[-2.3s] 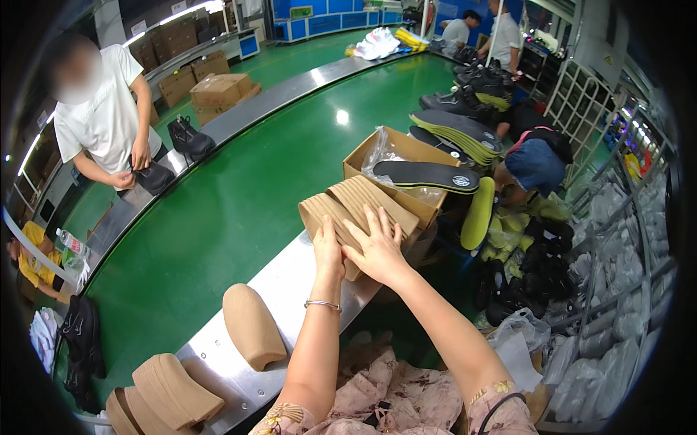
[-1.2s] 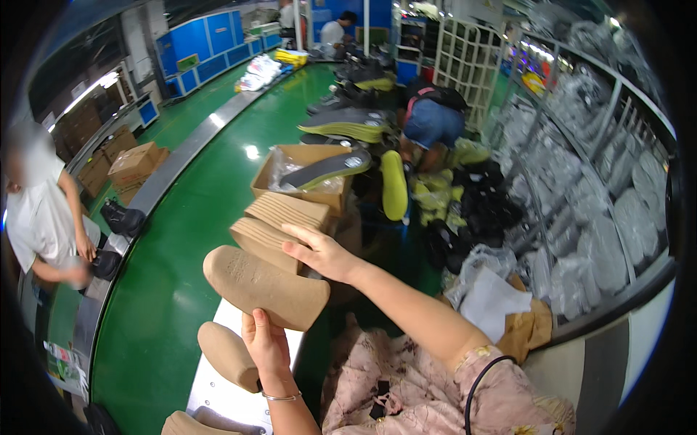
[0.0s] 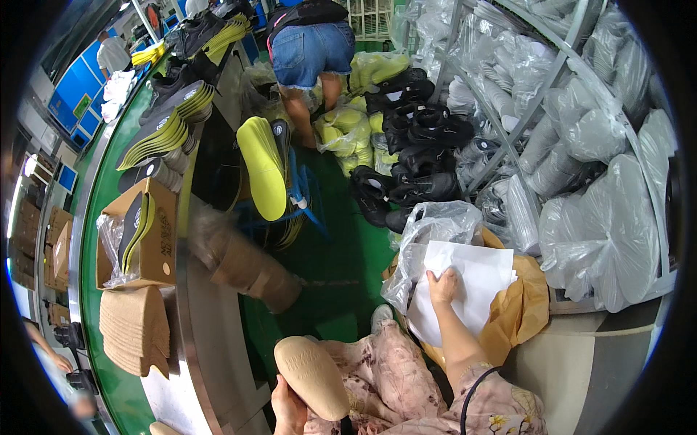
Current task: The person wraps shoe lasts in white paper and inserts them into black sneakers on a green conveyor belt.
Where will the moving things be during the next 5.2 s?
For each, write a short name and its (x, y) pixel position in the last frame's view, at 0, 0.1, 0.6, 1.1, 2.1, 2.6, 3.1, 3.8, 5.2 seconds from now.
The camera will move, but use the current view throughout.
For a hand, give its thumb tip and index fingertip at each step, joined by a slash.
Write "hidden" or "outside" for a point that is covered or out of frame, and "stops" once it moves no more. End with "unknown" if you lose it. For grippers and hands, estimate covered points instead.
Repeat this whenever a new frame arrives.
brown cardboard shoe last: (311, 376) (312, 374) (318, 369) (325, 347) (252, 374) (249, 390) (259, 419) (287, 416) (249, 424)
white paper sheet: (463, 285) (465, 289) (463, 290) (463, 297) outside outside outside outside outside
left hand: (277, 376)/(294, 367) (278, 372)/(294, 363) (284, 365)/(302, 358) (300, 348)/(311, 346) (293, 412)/(294, 401) (276, 424)/(279, 413) outside (246, 408)/(243, 403) outside/(236, 407)
right hand: (429, 273)/(445, 275) (433, 274)/(445, 274) (448, 276)/(452, 277) (448, 298)/(445, 292) (267, 408)/(274, 366) (273, 428)/(247, 375) (282, 413)/(244, 392) (305, 425)/(260, 391) (289, 434)/(295, 428)

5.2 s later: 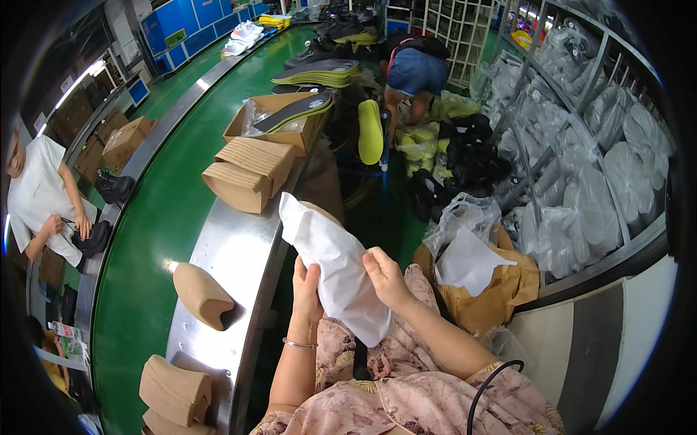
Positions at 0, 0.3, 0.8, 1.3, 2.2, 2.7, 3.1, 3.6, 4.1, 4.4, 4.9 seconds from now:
brown cardboard shoe last: (329, 252) (347, 261) (358, 292) (361, 287) (334, 274) (332, 267) (335, 269) (338, 267) (340, 266) (331, 248) (323, 248)
white paper sheet: (335, 268) (352, 275) (362, 304) (364, 301) (338, 287) (335, 280) (338, 280) (340, 271) (343, 271) (334, 251) (323, 249)
left hand: (317, 262)/(316, 246) (340, 269)/(330, 249) (348, 272)/(338, 254) (358, 263)/(342, 256) (297, 260)/(321, 256) (298, 256)/(313, 252) (307, 256)/(321, 252) (299, 278)/(339, 253) (323, 275)/(349, 259) (306, 238)/(329, 232) (292, 242)/(320, 230)
right hand: (368, 255)/(364, 264) (376, 232)/(359, 239) (366, 277)/(354, 277) (373, 261)/(358, 262) (365, 284)/(360, 274) (385, 264)/(391, 253) (364, 256)/(348, 265) (373, 242)/(351, 251) (358, 240)/(347, 241) (360, 296)/(379, 231) (360, 270)/(370, 227)

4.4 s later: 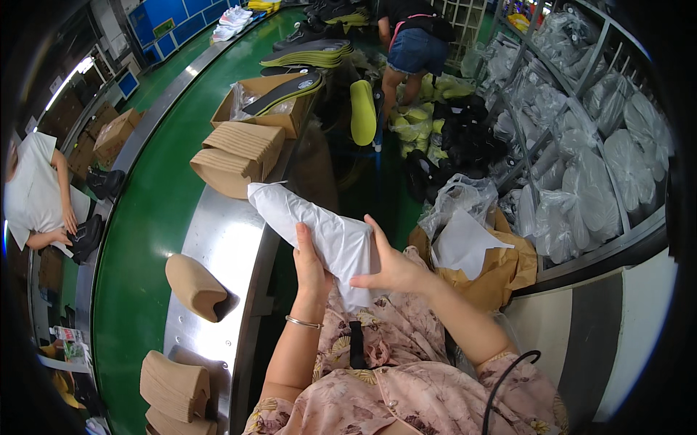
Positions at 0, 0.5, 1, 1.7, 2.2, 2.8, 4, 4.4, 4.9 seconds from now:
brown cardboard shoe last: (321, 234) (313, 234) (304, 230) (315, 225) (307, 227) (305, 226) (335, 232) (354, 250) (338, 263)
white paper sheet: (325, 237) (313, 235) (304, 230) (315, 225) (307, 227) (305, 226) (335, 232) (354, 250) (338, 263)
left hand: (295, 224)/(319, 217) (281, 229)/(310, 216) (274, 234)/(302, 212) (283, 233)/(309, 205) (270, 232)/(297, 205) (267, 239)/(318, 203) (325, 249)/(340, 228) (325, 236)/(311, 219) (272, 233)/(302, 225)
right hand: (353, 283)/(371, 215) (352, 256)/(362, 211) (353, 248)/(355, 244) (369, 215)/(351, 207) (365, 228)/(351, 230) (373, 225)/(331, 211) (350, 272)/(385, 229) (385, 282)/(390, 260) (362, 289)/(381, 245)

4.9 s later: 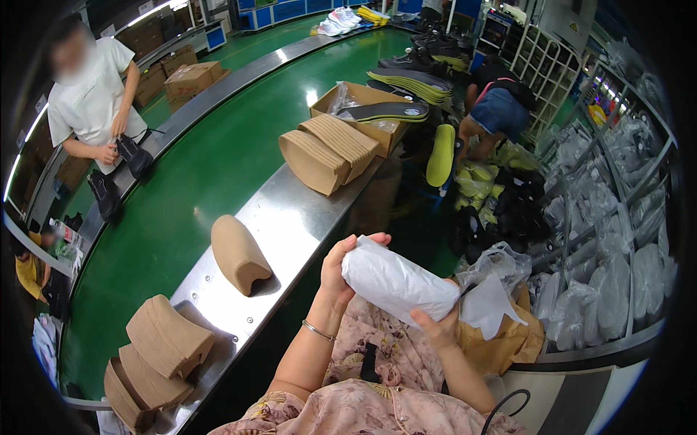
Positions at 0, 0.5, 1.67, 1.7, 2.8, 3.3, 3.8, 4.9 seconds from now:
brown cardboard shoe last: (399, 283) (318, 221) (300, 204) stops
white paper sheet: (399, 283) (318, 221) (300, 204) stops
brown cardboard shoe last: (240, 253) (240, 253) (243, 254) (244, 257) (213, 270) (155, 292) (252, 270) (407, 273)
brown cardboard shoe last: hidden hidden hidden hidden (253, 252) (222, 271) hidden hidden
white paper sheet: (489, 306) (489, 306) (489, 306) (489, 306) (489, 306) (489, 306) (489, 306) (485, 322)
left hand: (352, 234)/(381, 238) (280, 229)/(301, 219) (221, 267)/(221, 265) (219, 269)/(221, 268) (193, 283)/(206, 285) (136, 323)/(142, 310) (214, 285)/(221, 275) (394, 260)/(396, 263)
right hand: (411, 313)/(438, 281) (328, 241)/(355, 215) (251, 278)/(263, 246) (255, 277)/(266, 247) (251, 255)/(267, 223) (217, 297)/(209, 267) (303, 262)/(294, 245) (481, 296)/(480, 305)

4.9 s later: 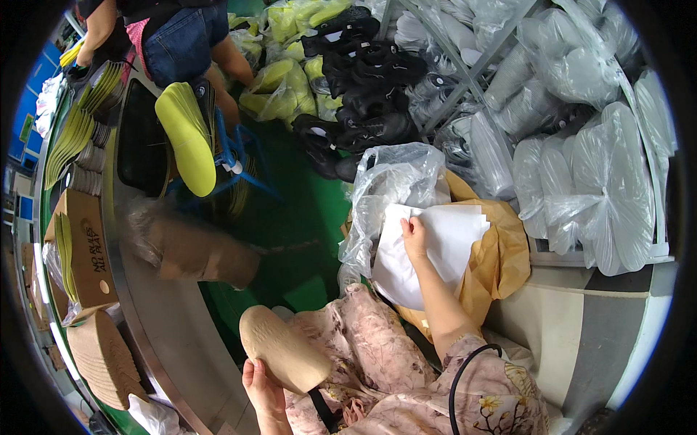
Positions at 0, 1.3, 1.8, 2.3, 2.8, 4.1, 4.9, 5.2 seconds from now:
brown cardboard shoe last: (283, 348) (205, 426) (211, 427) (219, 420) outside (313, 433) (247, 432) (266, 424)
white paper sheet: (430, 250) outside outside outside outside (373, 434) (285, 433) (294, 423)
left hand: (256, 360)/(261, 355) outside outside outside/(258, 432) outside (292, 433)/(285, 429) outside/(269, 404) outside/(262, 414)
right hand: (400, 221)/(407, 229) outside outside outside/(182, 428) outside (313, 427)/outside outside/(223, 427) (295, 430)/(280, 395)

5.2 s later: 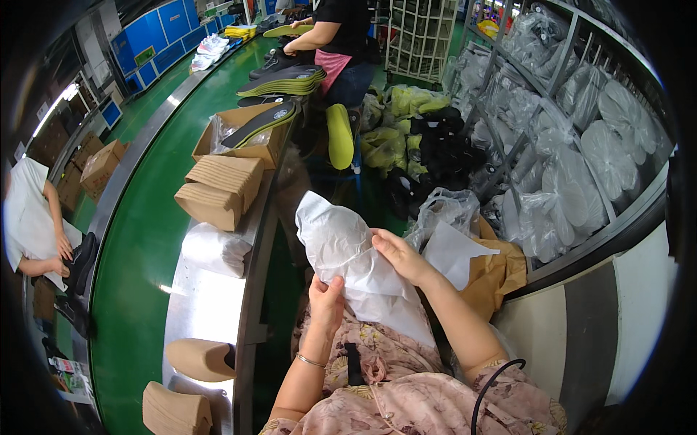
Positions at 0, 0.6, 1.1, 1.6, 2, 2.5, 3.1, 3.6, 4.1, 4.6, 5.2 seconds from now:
brown cardboard shoe last: (343, 252) (339, 251) (324, 264) (322, 263) (324, 258) (326, 256) (320, 253) (308, 259) (340, 269) (381, 277) (388, 307)
white paper sheet: (357, 266) (352, 264) (334, 277) (330, 271) (326, 260) (326, 256) (320, 253) (308, 259) (340, 269) (381, 277) (388, 307)
left hand: (340, 277)/(335, 260) (331, 276)/(325, 260) (305, 283)/(327, 262) (304, 274)/(328, 252) (299, 245)/(321, 239) (294, 242)/(314, 231) (283, 251)/(304, 232) (285, 266)/(310, 238) (329, 294)/(338, 262) (371, 296)/(369, 291) (387, 328)/(366, 316)
right hand: (372, 242)/(368, 232) (408, 212)/(413, 206) (359, 245)/(345, 255) (343, 239)/(339, 231) (367, 275)/(370, 243) (372, 279)/(373, 275) (341, 280)/(348, 273) (362, 291)/(365, 290) (391, 249)/(366, 263) (400, 271)/(396, 272) (389, 319)/(407, 299)

